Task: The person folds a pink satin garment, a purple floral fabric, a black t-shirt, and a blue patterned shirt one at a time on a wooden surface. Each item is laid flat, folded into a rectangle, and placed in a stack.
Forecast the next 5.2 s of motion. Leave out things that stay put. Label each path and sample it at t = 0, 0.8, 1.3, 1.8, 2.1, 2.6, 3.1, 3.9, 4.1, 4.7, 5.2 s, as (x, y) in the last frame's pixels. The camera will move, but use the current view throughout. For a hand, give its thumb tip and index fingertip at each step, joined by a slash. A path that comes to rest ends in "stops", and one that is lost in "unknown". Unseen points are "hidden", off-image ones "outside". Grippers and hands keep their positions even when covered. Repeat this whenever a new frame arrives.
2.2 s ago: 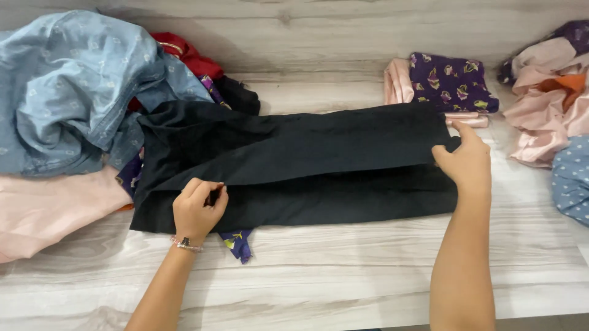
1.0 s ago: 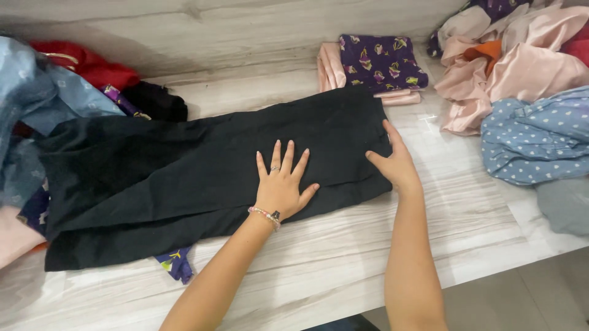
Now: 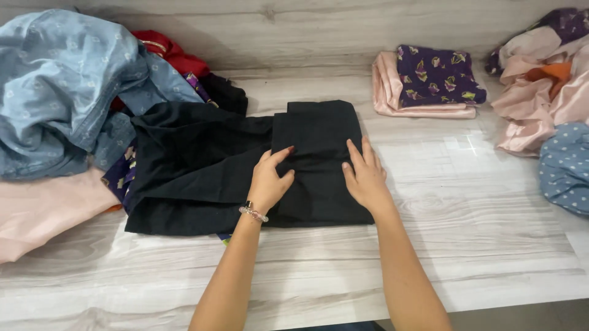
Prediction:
black t-shirt: (253, 167) (300, 162) (271, 163) (262, 160) (262, 158) (308, 139) (332, 187) (341, 189) (341, 190) (346, 189) (387, 162)
left hand: (293, 172)/(291, 146) (311, 163)/(326, 158) (234, 173)/(227, 140) (320, 225)/(314, 171) (292, 184)/(292, 149) (250, 153)/(260, 121) (299, 258)/(311, 240) (292, 194)/(282, 154) (289, 192)/(276, 165) (312, 174)/(311, 168) (344, 162)/(346, 153)
right hand: (346, 162)/(351, 138) (318, 137)/(321, 99) (268, 164)/(271, 129) (318, 151)/(324, 132) (333, 141)/(344, 130) (347, 144)/(370, 114) (376, 150)/(385, 109) (350, 109)/(349, 111) (350, 133)/(339, 132) (380, 201)/(401, 157) (439, 173)/(438, 148)

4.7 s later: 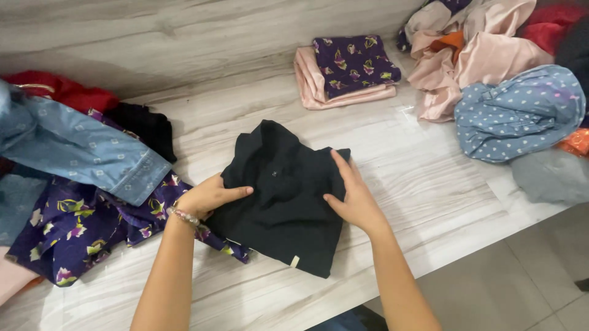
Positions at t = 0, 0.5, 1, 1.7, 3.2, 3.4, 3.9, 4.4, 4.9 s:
black t-shirt: (283, 198) (315, 161) (355, 69) (361, 70) (342, 66) stops
blue diamond-patterned shirt: (60, 147) (60, 147) (60, 147) (60, 147) (115, 133) (166, 140) (161, 145) (233, 139) (260, 165)
purple floral garment: (83, 225) (83, 225) (83, 225) (83, 225) (83, 225) (83, 225) (69, 255) (90, 220) (7, 201)
left hand: (251, 189)/(252, 181) (276, 171)/(278, 159) (327, 102)/(304, 70) (325, 102)/(305, 70) (228, 211)/(228, 182) (212, 213)/(212, 194) (212, 228)/(202, 202) (189, 183)/(185, 173) (80, 182)/(78, 183)
right hand: (325, 198)/(333, 151) (369, 159)/(363, 135) (349, 91)/(363, 65) (354, 90)/(352, 77) (261, 100)/(255, 84) (305, 98)/(316, 81) (270, 111)/(266, 106) (252, 141)/(251, 96) (302, 179)/(289, 181)

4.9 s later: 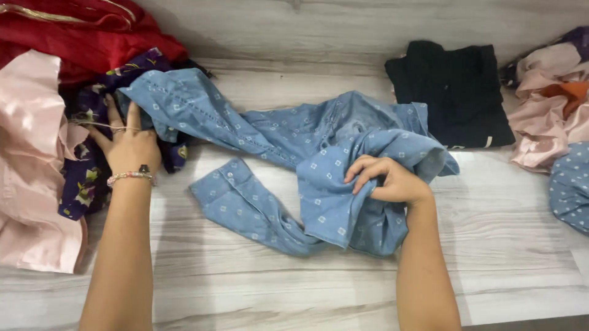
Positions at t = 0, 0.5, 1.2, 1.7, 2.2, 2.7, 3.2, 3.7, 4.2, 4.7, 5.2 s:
blue diamond-patterned shirt: (336, 170) (368, 170) (304, 204) (291, 163) (282, 168) (274, 183) (277, 151) (251, 128) (264, 167) (268, 169) (274, 181)
purple floral garment: (101, 138) (112, 126) stops
left hand: (154, 135)/(151, 134) (314, 163)/(335, 150) (283, 158)/(268, 130) (174, 157)/(169, 151) (141, 156)/(121, 132) (262, 133)/(258, 105) (190, 54)/(191, 52) (268, 215)/(265, 188) (254, 145)/(261, 139) (254, 108)/(244, 97) (142, 100)/(103, 81)
right hand: (372, 197)/(358, 195) (500, 176)/(490, 197) (368, 191)/(357, 174) (415, 149)/(409, 151) (363, 171)/(365, 153) (361, 158)/(356, 145) (472, 122)/(491, 115) (378, 163)/(374, 145) (352, 186)/(347, 163) (376, 154)/(372, 147) (453, 204)/(451, 201)

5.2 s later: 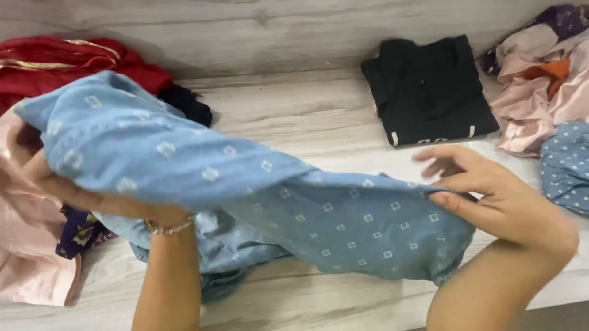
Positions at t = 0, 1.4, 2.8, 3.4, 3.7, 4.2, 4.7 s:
blue diamond-patterned shirt: (244, 188) (262, 176) (274, 172) (284, 186) (284, 187) (290, 192) (288, 186)
left hand: (107, 124)/(71, 112) (217, 162)/(205, 125) (199, 245)/(210, 223) (243, 199)/(239, 183) (213, 255)/(206, 209) (138, 186)/(143, 177) (259, 228)/(270, 213)
right hand: (428, 195)/(429, 193) (344, 166)/(339, 133) (425, 187)/(418, 184) (408, 208)/(395, 193) (299, 237)/(279, 211) (266, 246)/(248, 213) (285, 271)/(275, 251)

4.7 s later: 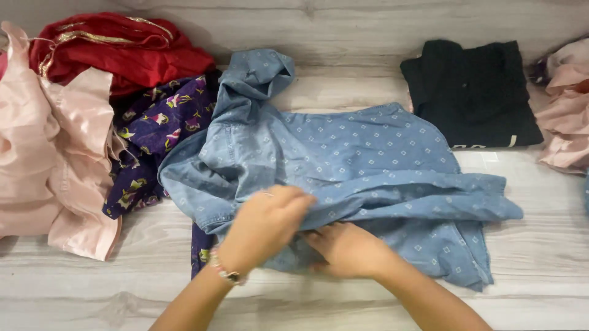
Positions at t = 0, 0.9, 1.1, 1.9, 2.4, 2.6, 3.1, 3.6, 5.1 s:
blue diamond-patterned shirt: (327, 179) (318, 180) (315, 178) (296, 184) (289, 179) (290, 178) (295, 187) (308, 191) (309, 194)
left hand: (298, 213)/(310, 201) (175, 204)/(166, 176) (151, 199)/(139, 176) (160, 182)/(150, 188) (155, 198)/(139, 203) (304, 232)/(303, 210) (340, 285)/(346, 230) (396, 194)/(401, 165) (293, 132)/(290, 109)
right hand: (314, 261)/(306, 240) (302, 86)/(292, 80) (280, 81)/(274, 76) (270, 178)/(262, 159) (388, 224)/(385, 195) (400, 251)/(418, 203) (446, 276)/(442, 239) (471, 223)/(491, 204) (394, 118)/(396, 106)

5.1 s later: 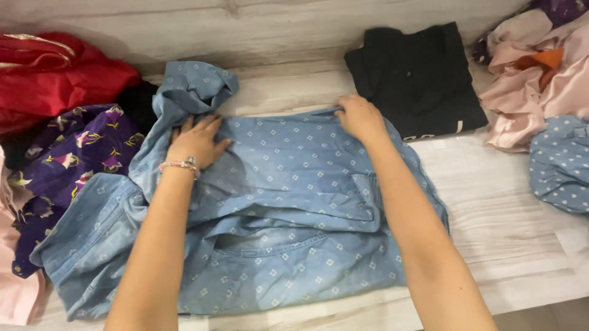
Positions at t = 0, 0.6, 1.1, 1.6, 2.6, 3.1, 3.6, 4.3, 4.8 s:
blue diamond-patterned shirt: (258, 207) (247, 205) (247, 209) (242, 214) (245, 213) (231, 218) (238, 214) (243, 213) (263, 220)
left hand: (228, 142)/(222, 116) (164, 135)/(167, 121) (172, 243)/(167, 206) (124, 238)/(106, 232) (151, 229)/(144, 223) (174, 256)/(167, 256) (200, 285)/(188, 270) (255, 264)/(260, 214) (289, 269)/(287, 220)
right hand: (337, 112)/(337, 99) (369, 116)/(360, 105) (316, 206)/(303, 181) (286, 166)/(283, 151) (273, 143)/(268, 131) (365, 147)/(357, 140) (375, 229)/(368, 204) (361, 266)/(354, 226) (357, 240)/(354, 217)

